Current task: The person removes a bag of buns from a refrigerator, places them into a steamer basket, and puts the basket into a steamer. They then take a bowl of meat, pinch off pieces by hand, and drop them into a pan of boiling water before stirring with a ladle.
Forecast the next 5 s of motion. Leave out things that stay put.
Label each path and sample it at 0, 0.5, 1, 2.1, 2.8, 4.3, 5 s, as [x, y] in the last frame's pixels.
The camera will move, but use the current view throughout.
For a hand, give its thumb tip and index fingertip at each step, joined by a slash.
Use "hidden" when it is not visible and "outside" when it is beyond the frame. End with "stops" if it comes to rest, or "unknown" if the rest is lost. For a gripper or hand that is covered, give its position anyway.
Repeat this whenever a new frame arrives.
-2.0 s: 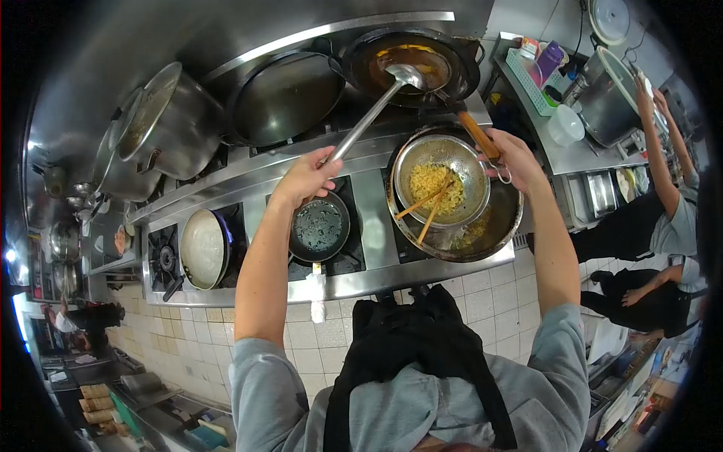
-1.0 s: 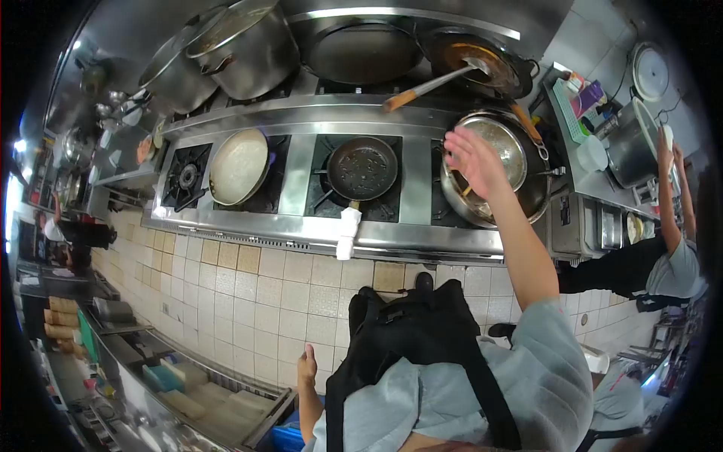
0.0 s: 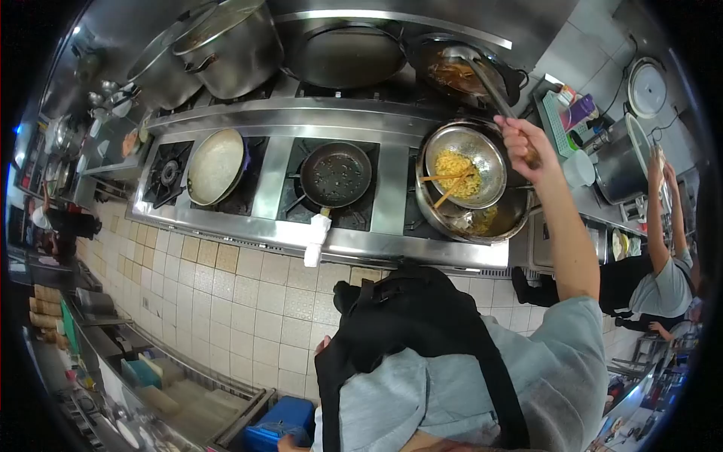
long metal ladle with wooden handle: [494, 95] [510, 91] [523, 105] [512, 94] [526, 117] [513, 118] [504, 116]
left hand: [315, 352]/[307, 351] [277, 408]/[277, 406] [301, 372]/[302, 361] [332, 370]/[324, 374] [335, 370]/[327, 369] [330, 371]/[319, 371] [343, 367]/[335, 371]
right hand: [512, 119]/[501, 119] [523, 113]/[518, 112] [546, 136]/[537, 132] [528, 120]/[518, 118] [548, 152]/[534, 146] [535, 157]/[532, 146] [550, 140]/[545, 123]

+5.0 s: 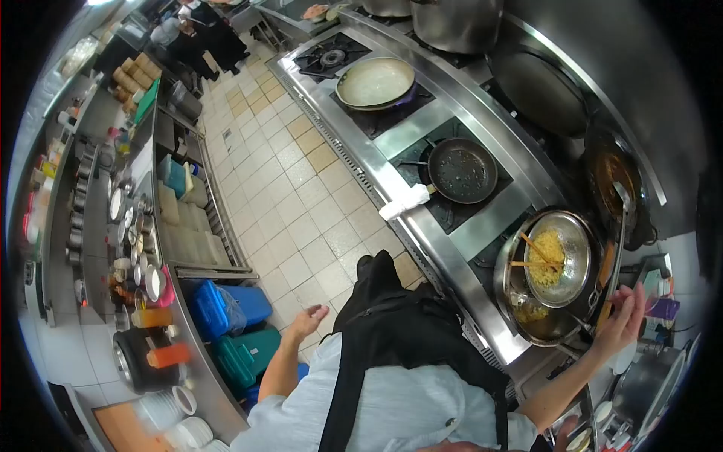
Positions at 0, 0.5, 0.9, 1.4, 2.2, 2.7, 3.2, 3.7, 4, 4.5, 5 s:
left hand: [328, 309]/[319, 307] [261, 272]/[277, 286] [209, 230]/[209, 230] [201, 156]/[204, 160] [214, 188]/[215, 199] [176, 113]/[175, 117] [187, 124]/[188, 133] [170, 106]/[170, 110] [171, 85]/[171, 88] [184, 78]/[185, 82] [187, 75]/[189, 78]
right hand: [631, 302]/[639, 285] [378, 191]/[378, 180] [262, 159]/[262, 149] [262, 115]/[265, 112] [220, 92]/[225, 94] [216, 73]/[221, 75] [193, 50]/[195, 53] [200, 55]/[205, 55] [211, 45]/[214, 47] [214, 30]/[215, 32] [208, 26]/[208, 29]

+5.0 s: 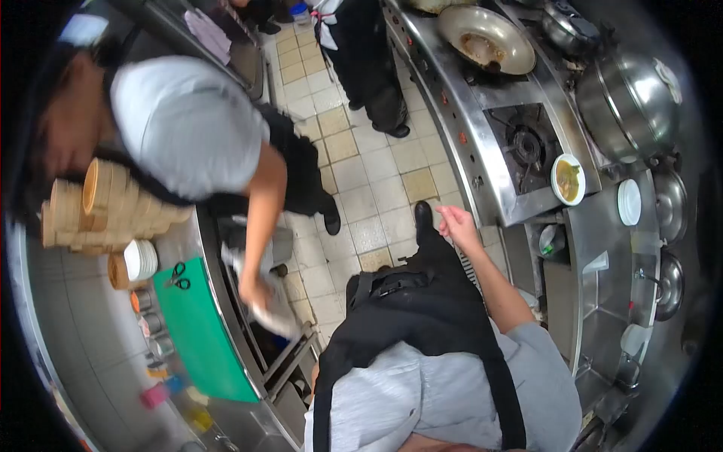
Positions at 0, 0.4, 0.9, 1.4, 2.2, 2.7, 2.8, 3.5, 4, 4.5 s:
left hand: [333, 342]/[336, 340] [353, 308]/[354, 307] [329, 260]/[330, 260] [217, 164]/[222, 172] [188, 48]/[191, 52] [171, 3]/[170, 2] outside outside outside outside
right hand: [444, 208]/[436, 212] [384, 108]/[380, 115] [261, 13]/[258, 9] outside outside outside outside outside outside outside

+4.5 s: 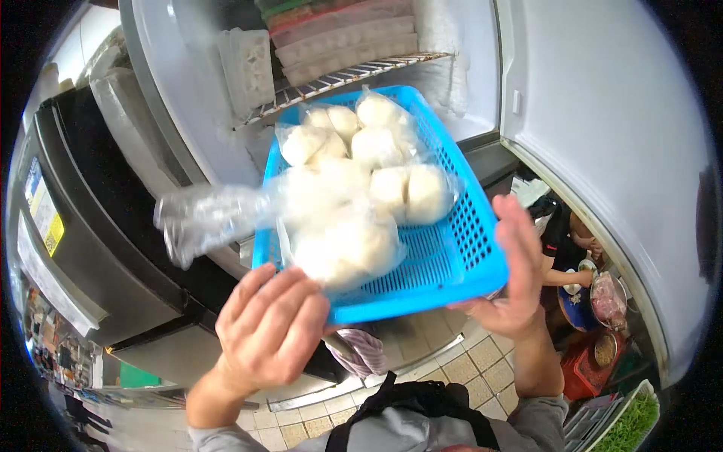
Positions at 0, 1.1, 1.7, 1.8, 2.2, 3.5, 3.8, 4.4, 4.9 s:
blue plastic basket: [373, 209] [360, 208] [355, 201] [354, 202] [352, 207] [349, 201] [360, 204] [331, 216] [312, 238]
clear plastic bun bag with label: [413, 193] [400, 217] [392, 242] [392, 242] [392, 242] [392, 242] [392, 242] [392, 242] [436, 156]
small clear bag of white buns: [382, 147] [382, 147] [382, 147] [382, 147] [384, 127] [373, 170] [373, 170] [373, 170] hidden
small clear bag of white buns: [381, 110] [381, 110] [381, 110] [381, 110] hidden [384, 119] [384, 112] [364, 132] hidden
left hand: [337, 315]/[315, 297] [373, 228]/[405, 179] [380, 94]/[371, 69] [383, 125]/[381, 90] [371, 148]/[382, 103] [358, 134]/[383, 102] [372, 128]/[391, 89] [367, 112]/[366, 55] [393, 185]/[395, 126]
right hand: [448, 305]/[498, 223] [434, 306]/[431, 292] [430, 303]/[429, 289] unknown

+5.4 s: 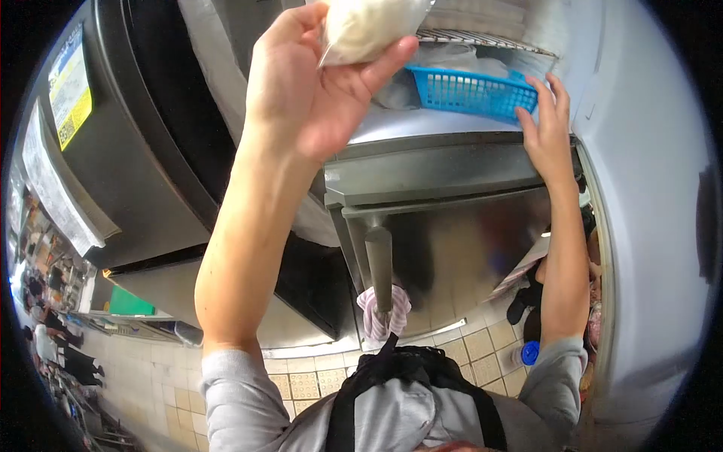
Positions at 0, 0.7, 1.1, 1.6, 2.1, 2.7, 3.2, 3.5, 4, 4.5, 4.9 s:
upper refrigerator door: [644, 192] [598, 131] [528, 155] [104, 318] hidden hidden hidden hidden hidden hidden hidden
blue plastic basket: [472, 93] [393, 202] [393, 202] hidden hidden hidden hidden hidden hidden hidden hidden
clear plastic bun bag with label: [371, 25] [312, 234] [281, 365] [184, 376] [173, 362] [139, 339] [139, 342] [144, 324] [115, 295] [121, 290] [118, 289]
bamboo steamer basket: hidden [107, 270] [107, 270] [107, 270] [107, 270] [98, 251] [122, 298] stops
left hand: outside [264, 277]/[290, 244] [246, 389]/[258, 366] [166, 386]/[157, 374] [93, 320]/[86, 310] [92, 271]/[91, 266] [115, 306]/[113, 304] [110, 302]/[107, 293] [104, 297]/[103, 287] [107, 281]/[110, 280] [109, 295]/[105, 281]
right hand: [525, 108]/[531, 85] [581, 233]/[573, 217] [580, 296]/[565, 276] [189, 416]/[170, 369] [152, 366]/[147, 349] [127, 342]/[119, 331] [122, 338]/[125, 327] [127, 311]/[132, 309] [105, 290]/[108, 286] [109, 288]/[112, 279] [107, 283]/[109, 282]

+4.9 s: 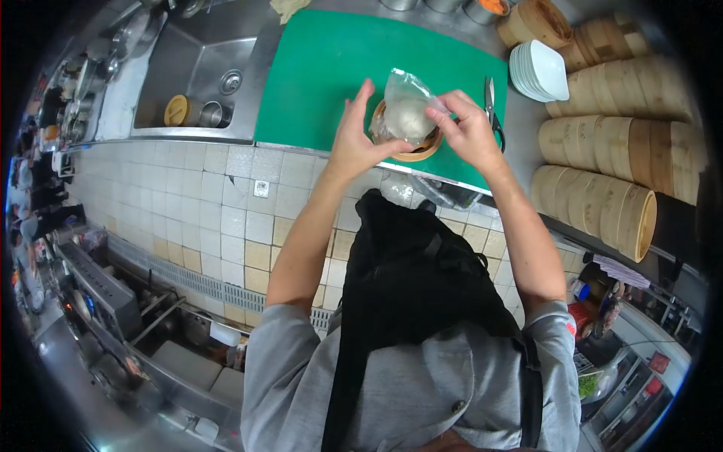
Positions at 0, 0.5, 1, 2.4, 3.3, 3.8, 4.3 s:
clear plastic bun bag with label: [407, 113] [488, 133] [464, 218] [438, 193] hidden hidden hidden
bamboo steamer basket: [407, 133] [407, 133] [407, 133] [407, 133] [409, 118] [409, 118] [397, 137]
white bun: hidden hidden [412, 116] [412, 116] [412, 116] [412, 116] [397, 126]
white bun: hidden hidden [425, 130] [322, 148] [387, 134] [409, 127] [410, 151]
left hand: [406, 144]/[369, 82] [429, 152]/[421, 103] [429, 146]/[440, 112] [326, 156]/[312, 137] [404, 149]/[379, 111] [422, 148]/[400, 103] [347, 282]/[320, 278]
right hand: [431, 114]/[434, 108] [521, 146]/[513, 141] [475, 221]/[473, 222] [471, 212]/[469, 199] [426, 113]/[437, 83] [437, 120]/[438, 105] [434, 135]/[425, 124]

